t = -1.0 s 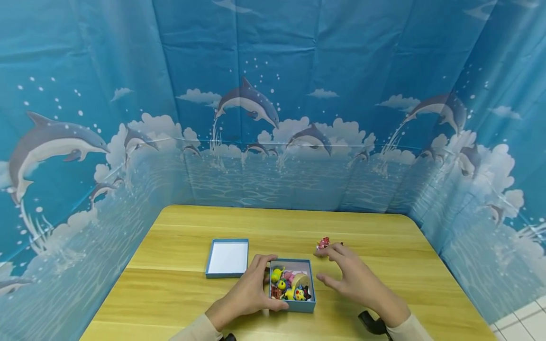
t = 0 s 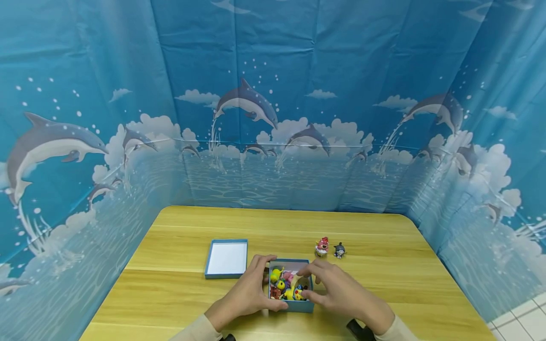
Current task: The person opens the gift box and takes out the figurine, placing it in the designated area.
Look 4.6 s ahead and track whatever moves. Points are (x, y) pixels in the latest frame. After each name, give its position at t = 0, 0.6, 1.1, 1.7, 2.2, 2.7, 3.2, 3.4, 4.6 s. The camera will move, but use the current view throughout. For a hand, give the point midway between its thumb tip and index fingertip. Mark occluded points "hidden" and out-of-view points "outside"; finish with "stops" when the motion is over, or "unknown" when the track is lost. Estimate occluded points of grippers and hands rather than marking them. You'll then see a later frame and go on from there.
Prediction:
yellow Pikachu figurine with black hat: (295, 295) (295, 295) (292, 294) (292, 294) (292, 294) (293, 294) (294, 292) (294, 291) (299, 284)

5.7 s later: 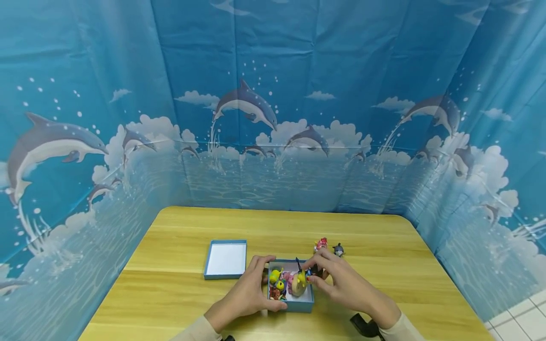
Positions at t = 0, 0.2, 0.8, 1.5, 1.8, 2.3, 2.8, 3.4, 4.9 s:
yellow Pikachu figurine with black hat: (305, 278) (306, 275) (310, 272) (315, 272) (319, 273) (330, 274) (344, 276) (359, 269) (360, 250)
right hand: (314, 274) (314, 272) (317, 270) (322, 272) (326, 272) (336, 272) (348, 272) (362, 267) (364, 250)

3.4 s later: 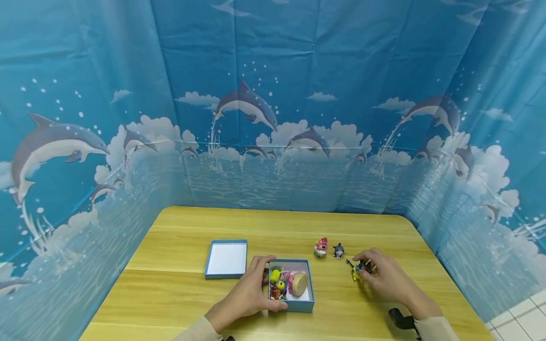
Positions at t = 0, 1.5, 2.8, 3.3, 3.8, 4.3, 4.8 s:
yellow Pikachu figurine with black hat: (359, 269) (360, 251) stops
right hand: (362, 267) (364, 251) (360, 249) (347, 252) (316, 269) (305, 281) (303, 281)

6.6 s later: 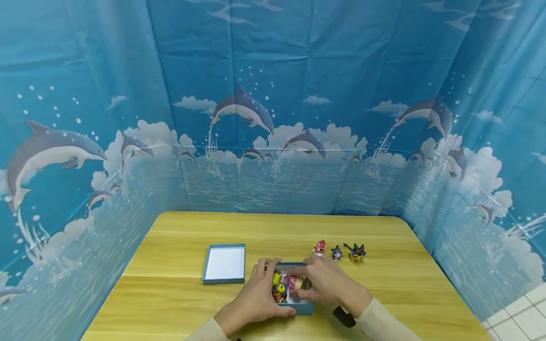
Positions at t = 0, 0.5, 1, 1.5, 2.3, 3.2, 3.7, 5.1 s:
pink figurine on a round tan base: (298, 283) (297, 282) (298, 281) (298, 281) (300, 277) (304, 277) (308, 278) (320, 275)
right hand: (299, 283) (303, 283) (303, 285) (304, 285) (306, 282) (308, 280) (312, 279) (323, 276)

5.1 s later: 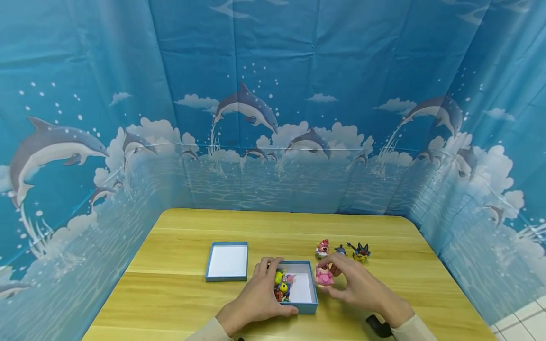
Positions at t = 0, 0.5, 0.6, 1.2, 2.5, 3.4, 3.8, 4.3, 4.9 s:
right hand: (328, 278) (332, 279) (333, 279) (331, 280) (330, 283) (333, 282) (330, 275) (320, 273) (303, 281)

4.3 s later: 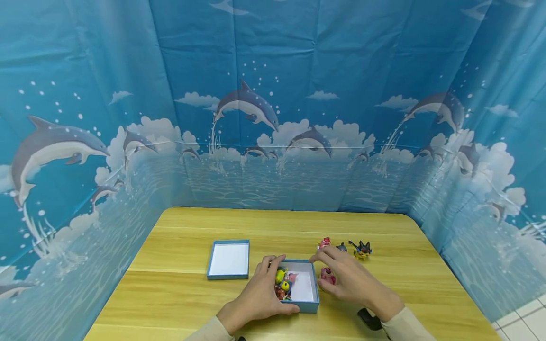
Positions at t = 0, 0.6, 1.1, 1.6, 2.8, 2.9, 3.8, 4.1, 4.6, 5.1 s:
small yellow-headed figurine with blue body: (285, 285) (285, 285) (285, 285) (285, 285) (288, 287) (288, 287) (291, 283) (293, 281) (295, 278) (299, 275)
right hand: (322, 272) (304, 279) (295, 285) (294, 290) (296, 290) (296, 290) (298, 285) (300, 283) (302, 279) (307, 276)

